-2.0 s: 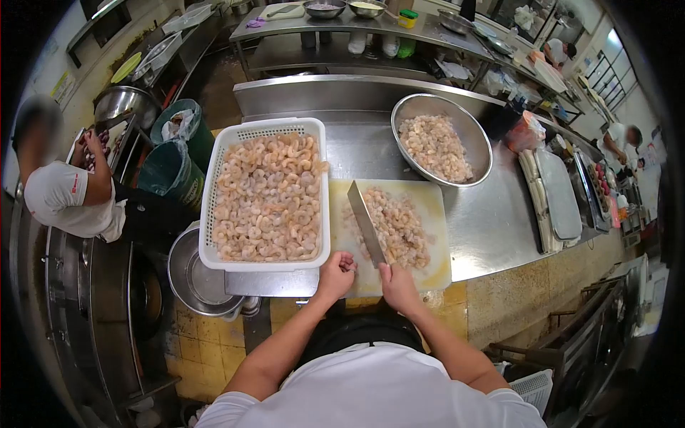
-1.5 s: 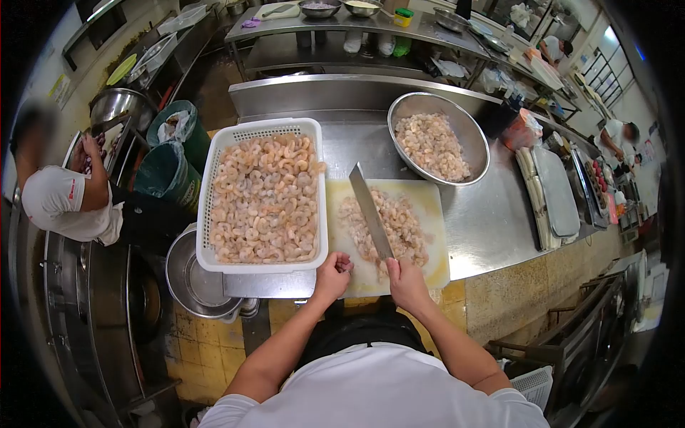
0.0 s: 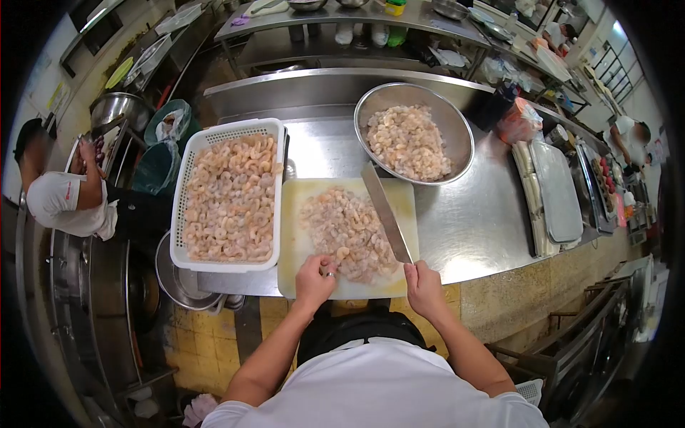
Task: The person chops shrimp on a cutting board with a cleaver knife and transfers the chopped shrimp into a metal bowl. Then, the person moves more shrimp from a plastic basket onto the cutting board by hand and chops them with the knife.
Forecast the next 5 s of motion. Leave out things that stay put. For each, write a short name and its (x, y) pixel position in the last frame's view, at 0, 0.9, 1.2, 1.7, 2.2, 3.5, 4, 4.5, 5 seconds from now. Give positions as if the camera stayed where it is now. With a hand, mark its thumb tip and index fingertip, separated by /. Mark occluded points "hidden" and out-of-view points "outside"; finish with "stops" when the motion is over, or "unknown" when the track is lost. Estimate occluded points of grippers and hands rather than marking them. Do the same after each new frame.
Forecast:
cleaver knife: (387, 215) (363, 217) (380, 209) (379, 217) (384, 233) (402, 269) (355, 272) (392, 240) (437, 118)
pile of chopped shrimp: (349, 233) (349, 233) (352, 234) (343, 228) (353, 236) (361, 247) (349, 238) (381, 189) (422, 121)
left hand: (333, 265)/(328, 261) (317, 204)/(311, 191) (335, 213)/(335, 206) (358, 250)/(345, 224) (318, 219)/(308, 206) (348, 231)/(339, 205) (357, 237)/(341, 205) (393, 185)/(372, 152) (414, 110)/(407, 105)
right hand: (406, 265)/(411, 275) (379, 255)/(388, 265) (402, 256)/(403, 269) (402, 266)/(401, 283) (407, 270)/(420, 273) (404, 303)/(403, 311) (360, 278)/(364, 290) (401, 247)/(401, 263) (449, 156)/(453, 158)

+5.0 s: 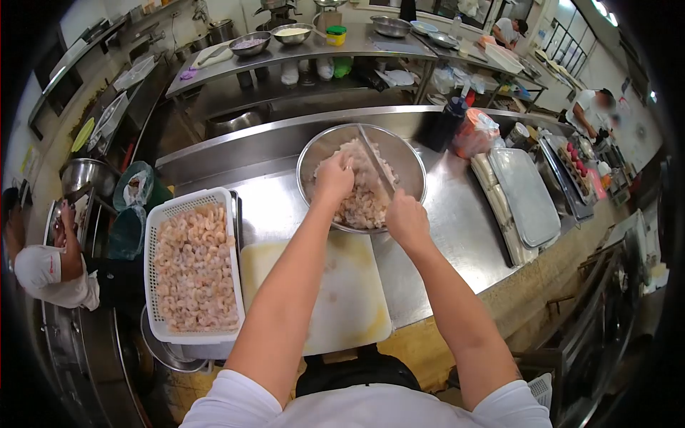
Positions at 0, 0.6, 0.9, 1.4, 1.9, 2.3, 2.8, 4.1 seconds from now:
cleaver knife: (377, 163) (383, 193) (379, 244) (381, 276) (367, 280) (371, 283) (373, 282) (301, 285)
left hand: (352, 159)/(345, 153) (336, 250)/(333, 244) (332, 258)/(332, 254) (327, 223)/(328, 212) (299, 229)/(301, 221) (314, 217)/(313, 209) (322, 223)/(329, 211) (267, 321)/(261, 313)
right hand: (395, 200)/(401, 201) (399, 250)/(402, 254) (399, 300)/(403, 303) (401, 324)/(405, 326) (392, 325)/(397, 326) (395, 328)/(399, 330) (396, 327)/(399, 327) (347, 306)/(345, 299)

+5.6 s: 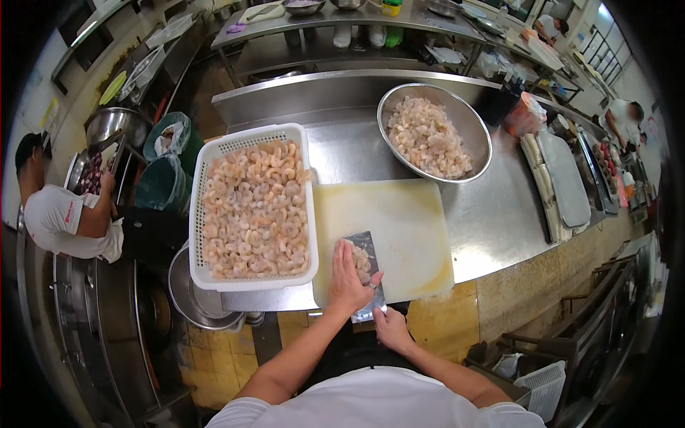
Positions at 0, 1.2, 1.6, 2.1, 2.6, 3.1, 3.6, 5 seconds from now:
cleaver knife: (366, 280) (508, 131) (492, 144) (431, 180) (389, 238) (415, 233) (418, 229) (420, 235)
batch of peeled shrimp: hidden hidden hidden hidden (295, 225) (291, 221) (368, 230) (376, 238)
left hand: (380, 274)/(346, 243) (450, 135)/(440, 125) (438, 157)/(439, 150) (270, 209)/(247, 205) (300, 223)/(295, 219) (286, 206)/(300, 211) (384, 224)/(382, 218) (312, 191)/(317, 194)
right hand: (374, 309)/(377, 319) (521, 176)/(521, 184) (501, 167)/(502, 171) (455, 227)/(459, 236) (413, 281)/(418, 287) (434, 275)/(436, 280) (439, 264)/(443, 269) (440, 271)/(444, 274)

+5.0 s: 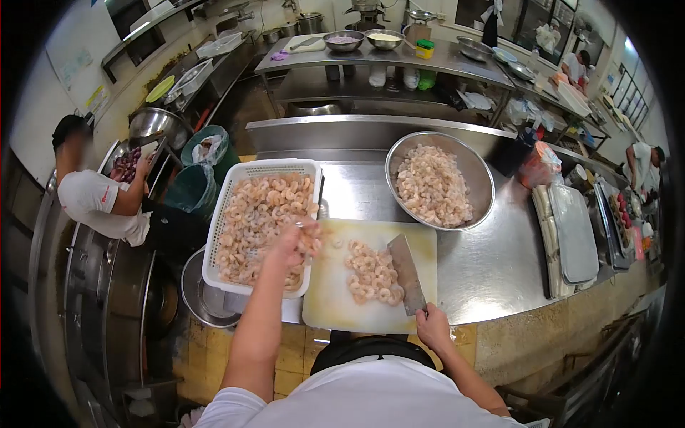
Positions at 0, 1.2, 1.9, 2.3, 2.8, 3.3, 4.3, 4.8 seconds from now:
cleaver knife: (407, 275) (405, 276) (407, 273) (407, 265) (400, 242) (403, 265) (402, 271) (406, 271)
handful of peeled shrimp: hidden (295, 236) (346, 244) hidden hidden hidden hidden hidden
left hand: (312, 222)/(317, 226) (299, 217)/(305, 226) (353, 232)/(355, 234) (355, 245)/(342, 228) (368, 291)/(365, 266) (314, 262)/(309, 240) (304, 235)/(305, 236) (368, 254)/(359, 238)
right hand: (419, 311)/(423, 314) (414, 316)/(419, 319) (415, 313)/(422, 312) (417, 306)/(421, 301) (419, 283)/(422, 273) (422, 305)/(423, 294) (413, 311)/(416, 304) (421, 312)/(423, 308)

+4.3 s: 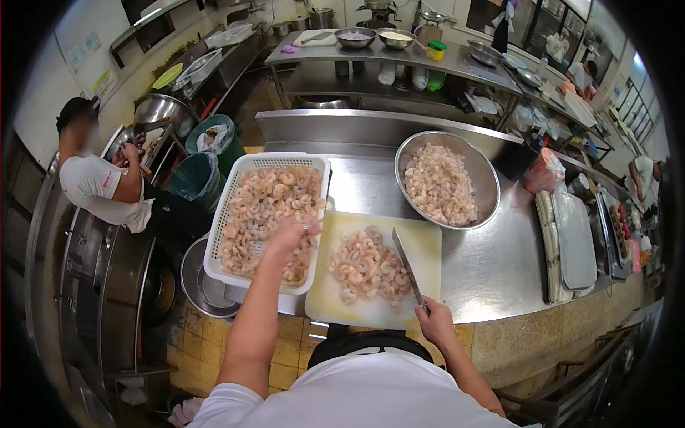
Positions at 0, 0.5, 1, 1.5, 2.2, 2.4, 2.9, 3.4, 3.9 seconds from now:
cleaver knife: (408, 267) (411, 267) (407, 253) (402, 254) (420, 262) (420, 269) (424, 261) (419, 254) (411, 251)
left hand: (312, 227)/(314, 228) (375, 249)/(366, 233) (380, 285)/(378, 264) (379, 300)/(379, 276) (399, 294)/(401, 280) (393, 256)/(388, 246) (399, 261)/(399, 254) stops
right hand: (417, 308)/(420, 301) (425, 309)/(427, 305) (422, 296)/(425, 292) (418, 291)/(422, 287) (434, 303)/(438, 302) (433, 310)/(434, 308) (439, 302)/(443, 303) (438, 296)/(443, 298) (429, 295)/(435, 295)

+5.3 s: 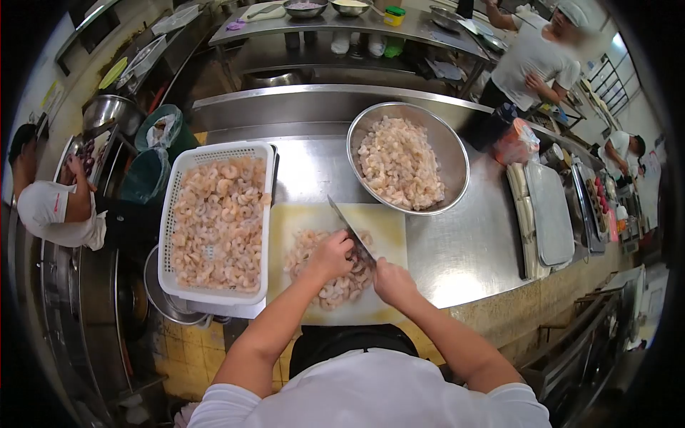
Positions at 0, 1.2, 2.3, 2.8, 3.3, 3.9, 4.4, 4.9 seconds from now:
cleaver knife: (352, 230) (346, 237) (343, 247) (334, 239) (350, 231) (344, 239) (335, 235) (336, 240)
left hand: (352, 257)/(350, 249) (348, 259)/(348, 254) (340, 264)/(340, 259) (342, 266)/(342, 259) (325, 241)/(319, 232) (340, 267)/(338, 257) (338, 270)/(341, 264) (338, 267)/(338, 264)
right hand: (377, 271)/(383, 271) (376, 279)/(379, 275) (375, 289)/(379, 287) (363, 282)/(369, 278) (377, 273)/(382, 268) (369, 281)/(376, 280) (364, 277)/(370, 272) (368, 282)/(374, 279)

